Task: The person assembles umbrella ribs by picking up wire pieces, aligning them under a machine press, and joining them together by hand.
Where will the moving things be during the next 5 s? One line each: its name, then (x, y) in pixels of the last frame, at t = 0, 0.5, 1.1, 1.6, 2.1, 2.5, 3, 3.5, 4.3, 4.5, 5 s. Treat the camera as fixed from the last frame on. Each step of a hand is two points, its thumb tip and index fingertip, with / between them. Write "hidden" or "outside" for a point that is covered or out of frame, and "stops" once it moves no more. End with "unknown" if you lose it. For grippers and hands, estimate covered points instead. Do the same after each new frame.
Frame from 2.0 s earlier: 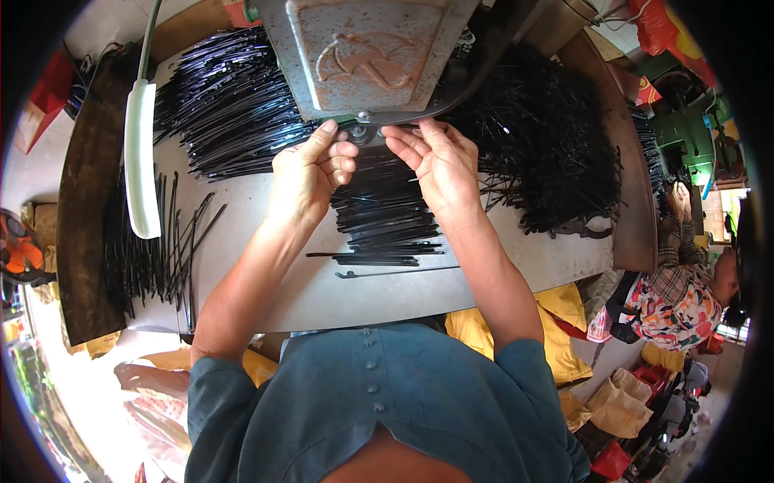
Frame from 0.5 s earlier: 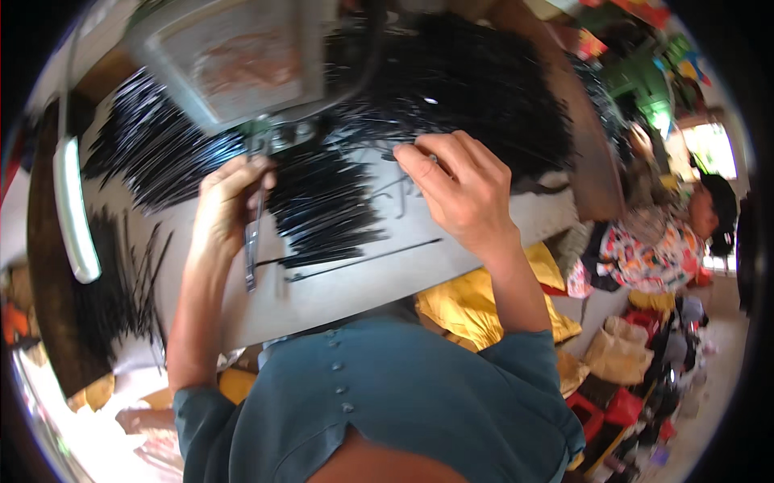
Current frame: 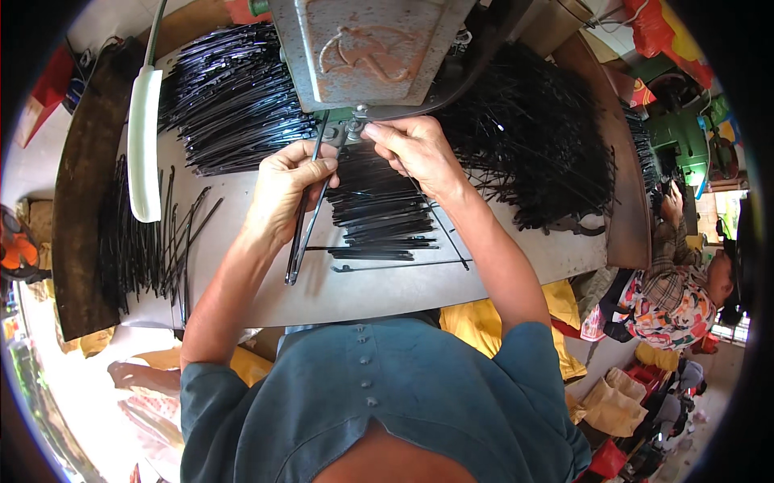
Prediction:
folded black umbrella rib assembly: (307, 203) (312, 204) (317, 206) (329, 195) (324, 196) (324, 198) (251, 214) hidden hidden hidden hidden
thin black hooked wire: (428, 203) (427, 200) (397, 212) (372, 208) (367, 209) (346, 212) (266, 224) hidden hidden hidden hidden
thin black hooked wire: hidden hidden hidden hidden hidden hidden (453, 196) (453, 192) (376, 138) stops
left hand: (335, 161)/(334, 155) (339, 161)/(339, 156) (343, 162)/(336, 171) (350, 149)/(346, 158) (347, 147)/(342, 157) (348, 144)/(341, 154) (280, 169)/(272, 167) (311, 196)/(315, 187) (327, 143)/(330, 129) (328, 141)/(332, 129) (329, 150)/(331, 136)
right hand: (370, 129)/(364, 139) (368, 130)/(366, 143) (372, 138)/(368, 151) (364, 128)/(362, 146) (360, 127)/(362, 149) (360, 128)/(358, 150) (473, 174)/(474, 182) (466, 195)/(470, 194) (374, 142)/(374, 148) (373, 137)/(374, 141) (370, 136)/(370, 143)

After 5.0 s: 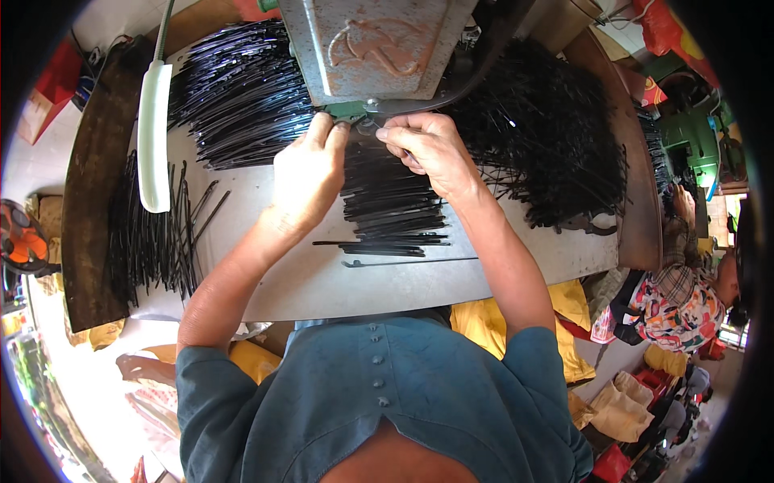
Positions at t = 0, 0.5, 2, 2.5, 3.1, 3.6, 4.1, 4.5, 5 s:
short black metal strut: (351, 122) (397, 155) (420, 119) (440, 130) (375, 163) (388, 162) (398, 116) stops
long black metal rib: hidden hidden (331, 142) (322, 146) (338, 204) (339, 197) (349, 115) (354, 113) (356, 114)
left hand: (342, 145)/(344, 131) (292, 161)/(300, 150) (328, 151)/(335, 132) (316, 160)/(321, 143) (359, 191)/(353, 204) (369, 175)/(358, 195) (365, 141)/(368, 163) (337, 106)/(347, 120) (339, 108)/(352, 123)
right hand: (383, 131)/(383, 138) (396, 127)/(392, 134) (412, 114)/(406, 112) (411, 137)/(412, 141) (381, 143)/(370, 158) (404, 141)/(388, 154) (431, 106)/(417, 110) (428, 111)/(418, 113) (428, 109)/(421, 115)

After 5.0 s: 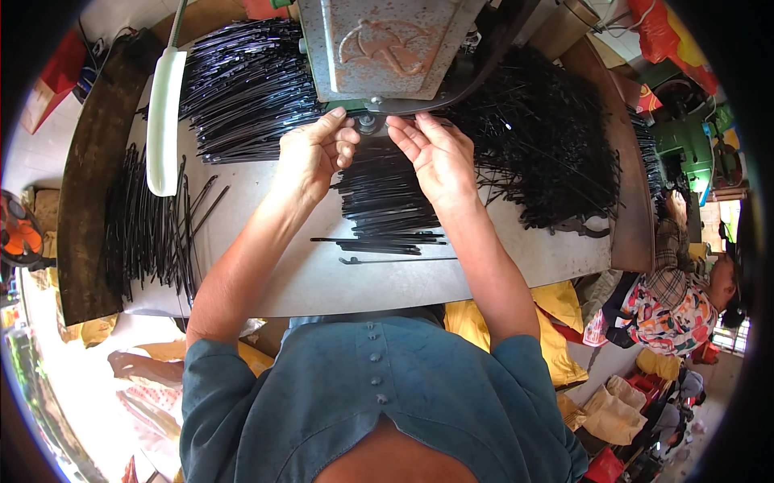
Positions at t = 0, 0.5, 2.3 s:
long black metal rib: (356, 114) (340, 121) (363, 188)
left hand: (339, 107)/(352, 122) (326, 111)/(337, 121) (367, 155)/(373, 136)
right hand: (426, 110)/(420, 116) (411, 132)/(399, 141) (411, 120)/(402, 128)

